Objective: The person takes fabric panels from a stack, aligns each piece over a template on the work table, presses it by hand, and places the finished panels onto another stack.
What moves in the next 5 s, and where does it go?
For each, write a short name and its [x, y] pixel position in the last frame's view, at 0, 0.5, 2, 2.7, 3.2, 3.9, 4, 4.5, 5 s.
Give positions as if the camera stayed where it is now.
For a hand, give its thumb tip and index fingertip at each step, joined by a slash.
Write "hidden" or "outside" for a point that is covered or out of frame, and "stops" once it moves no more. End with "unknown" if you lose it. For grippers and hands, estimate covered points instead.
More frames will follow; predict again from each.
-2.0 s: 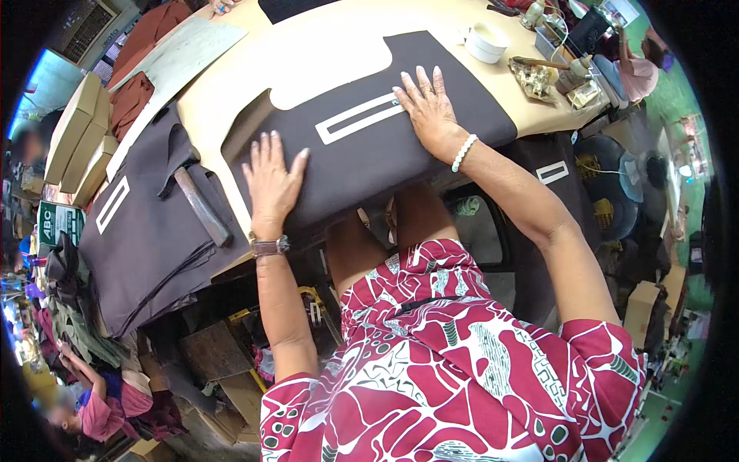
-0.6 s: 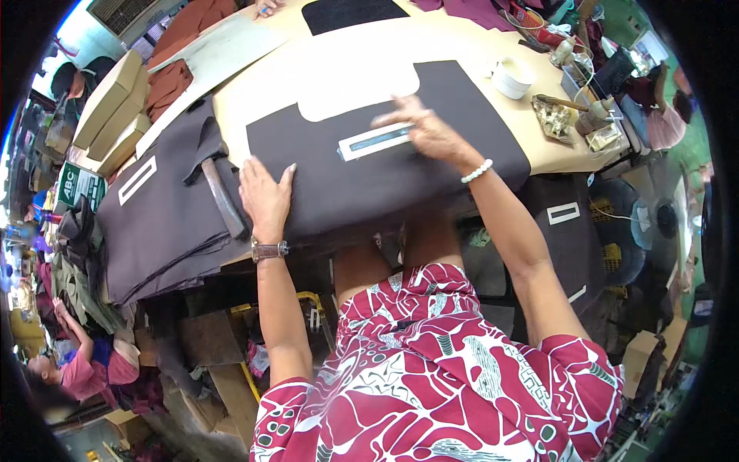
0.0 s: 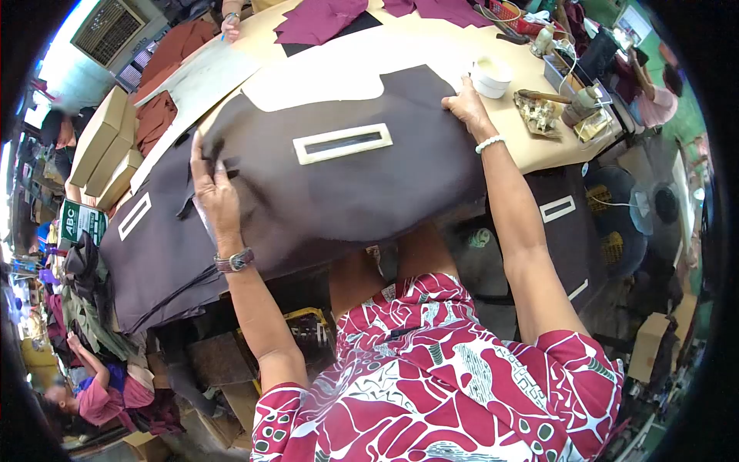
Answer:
dark fabric panel with white rectangle: [346, 167] [477, 232] [537, 258] [569, 249] stops
dark fabric panel with white rectangle: [150, 237] [150, 237] [150, 237] [150, 237] [150, 237] [151, 240] [150, 239] [149, 248] [250, 229]
hammer: [212, 225] [212, 225] [212, 225] [212, 225] [211, 225] [215, 187] [205, 198] [208, 209] [210, 219]
left hand: [221, 162]/[199, 134] [368, 248]/[374, 209] [477, 268]/[473, 236] [278, 212]/[270, 196] [201, 243]/[196, 234] [183, 218]/[186, 210] [153, 229]/[166, 217] [185, 215]/[184, 201] [347, 219]/[351, 206]
right hand: [444, 101]/[462, 78] [560, 217]/[577, 196] [577, 225]/[593, 216] [384, 172]/[399, 132] [201, 233]/[194, 184] [203, 196]/[220, 145] [196, 214]/[204, 157] [187, 192]/[217, 145] [338, 134]/[347, 94]

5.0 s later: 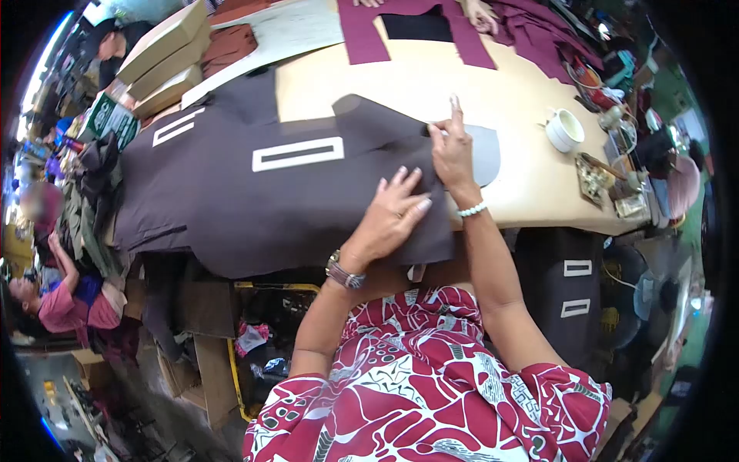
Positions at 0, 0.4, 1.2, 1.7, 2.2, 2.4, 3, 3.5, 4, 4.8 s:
dark fabric panel with white rectangle: [306, 185] [411, 181] [433, 183] stops
left hand: [423, 208]/[425, 198] [416, 193]/[401, 163] [431, 201]/[418, 170] [430, 201]/[419, 171] [430, 201]/[417, 171] [429, 200]/[416, 171] [429, 201]/[416, 171] [415, 194]/[393, 159] [331, 175]/[309, 155] [328, 179]/[312, 162]
right hand: [435, 128]/[456, 95] [529, 150]/[546, 126] [558, 135]/[574, 127] [579, 143]/[578, 134] [526, 157]/[509, 134] [489, 173]/[471, 149] [480, 179]/[483, 152] [479, 175]/[470, 142] [437, 173]/[423, 145] [431, 166]/[394, 161]

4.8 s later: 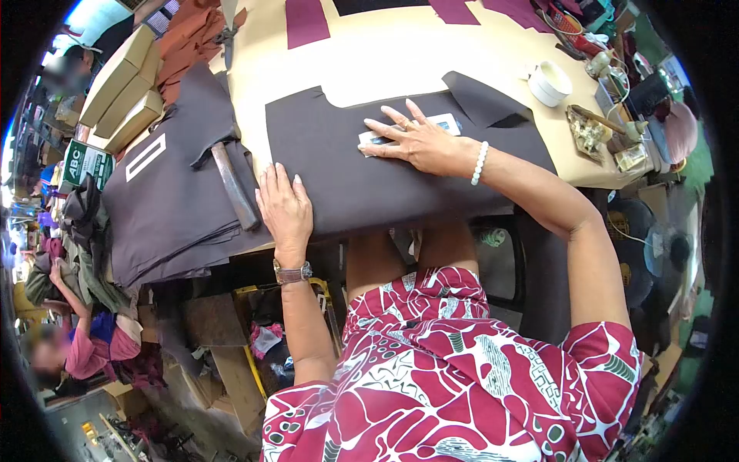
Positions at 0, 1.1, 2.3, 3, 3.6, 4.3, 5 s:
dark fabric panel with white rectangle: [404, 167] [409, 161] [511, 252] [555, 337] [550, 314] [585, 313] [585, 313]
left hand: [295, 180]/[276, 165] [297, 148]/[273, 138] [437, 237]/[450, 202] [502, 336]/[528, 317] [491, 331]/[504, 293] [481, 246]/[462, 195] [187, 220]/[175, 202]
right hand: [404, 145]/[361, 148] [499, 103]/[484, 59] [581, 266]/[602, 256] [619, 322]/[634, 311] [600, 278]/[615, 268] [556, 181]/[587, 174] [221, 193]/[216, 136]

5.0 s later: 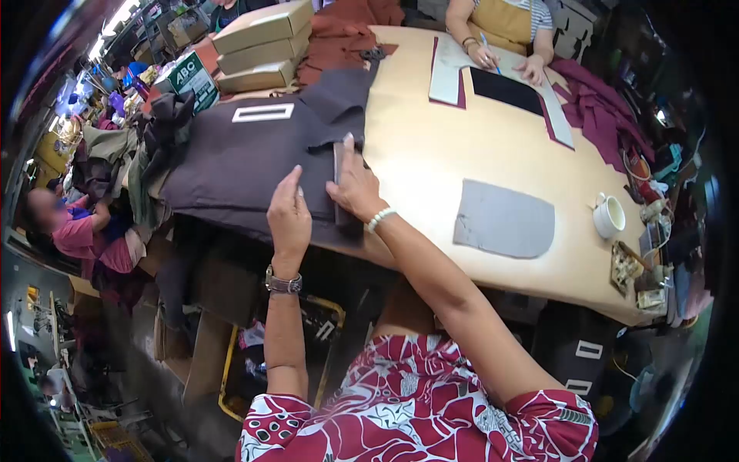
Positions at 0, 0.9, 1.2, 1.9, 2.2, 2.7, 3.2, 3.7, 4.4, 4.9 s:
dark fabric panel with white rectangle: [260, 148] [251, 149] [249, 142] [389, 231] [456, 237] [491, 250] [487, 244] stops
hammer: [343, 179] [344, 164] [341, 176] [390, 186] stops
left hand: [300, 188]/[299, 166] [276, 131]/[296, 129] [288, 98]/[303, 99] [510, 268]/[510, 261] [529, 280]/[531, 251] [470, 227]/[465, 198] [476, 223]/[472, 190] unknown
right hand: [330, 186]/[354, 137] [340, 179]/[369, 128] [344, 164]/[373, 133] [525, 204]/[550, 182] [576, 229]/[596, 207] [592, 235]/[609, 215] [602, 227]/[621, 210] [621, 225]/[628, 218] [551, 239]/[540, 215] [536, 247]/[544, 223]

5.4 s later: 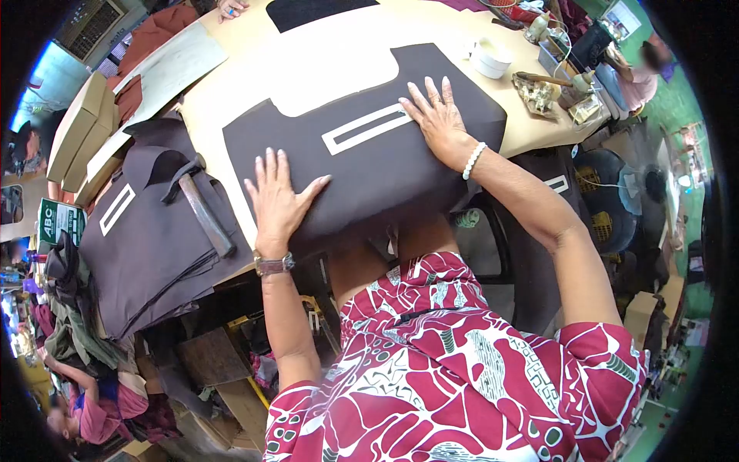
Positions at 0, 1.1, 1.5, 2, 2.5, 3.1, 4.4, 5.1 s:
dark fabric panel with white rectangle: [375, 156] [375, 156] [375, 156] [369, 155] [362, 172] [527, 279] [531, 204] [554, 195]
left hand: [323, 181]/[277, 153] [276, 186]/[259, 164] [275, 186]/[257, 166] [246, 145]/[236, 143] [216, 166]/[216, 142] [481, 272]/[501, 248] [477, 195]/[470, 165] [392, 190]/[391, 170]

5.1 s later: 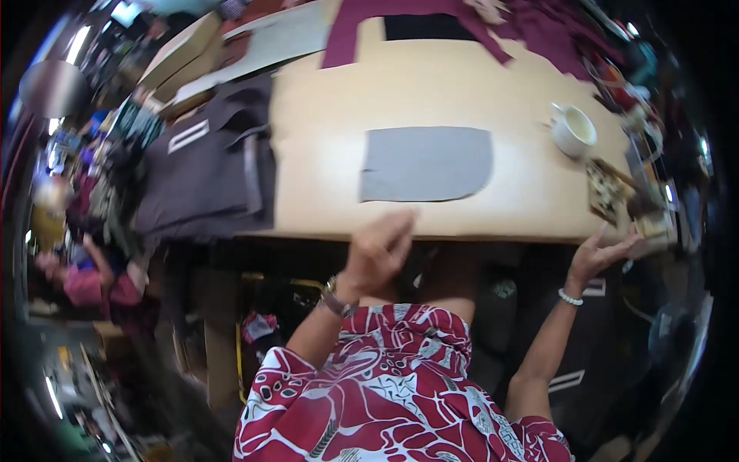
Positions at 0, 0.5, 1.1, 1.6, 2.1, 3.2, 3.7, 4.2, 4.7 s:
dark fabric panel with white rectangle: [199, 164] [199, 164] [199, 164] [192, 166] [181, 174] [408, 188] [425, 193] stops
hammer: [252, 171] [252, 171] [267, 145] [242, 163] hidden [252, 174] stops
left hand: [406, 230]/[412, 211] [238, 179]/[234, 167] [256, 162]/[249, 148] [199, 155]/[217, 145] [217, 158]/[228, 152] [375, 203]/[363, 168] [382, 200]/[373, 185] [386, 192]/[380, 167] [385, 192]/[380, 168]
right hand: [606, 222]/[640, 234] [254, 178]/[247, 139] [255, 145]/[287, 102] [237, 172]/[241, 121] [229, 141]/[271, 107] [529, 157]/[551, 123] [529, 143]/[553, 109] [568, 128]/[592, 123] [596, 158]/[592, 140]

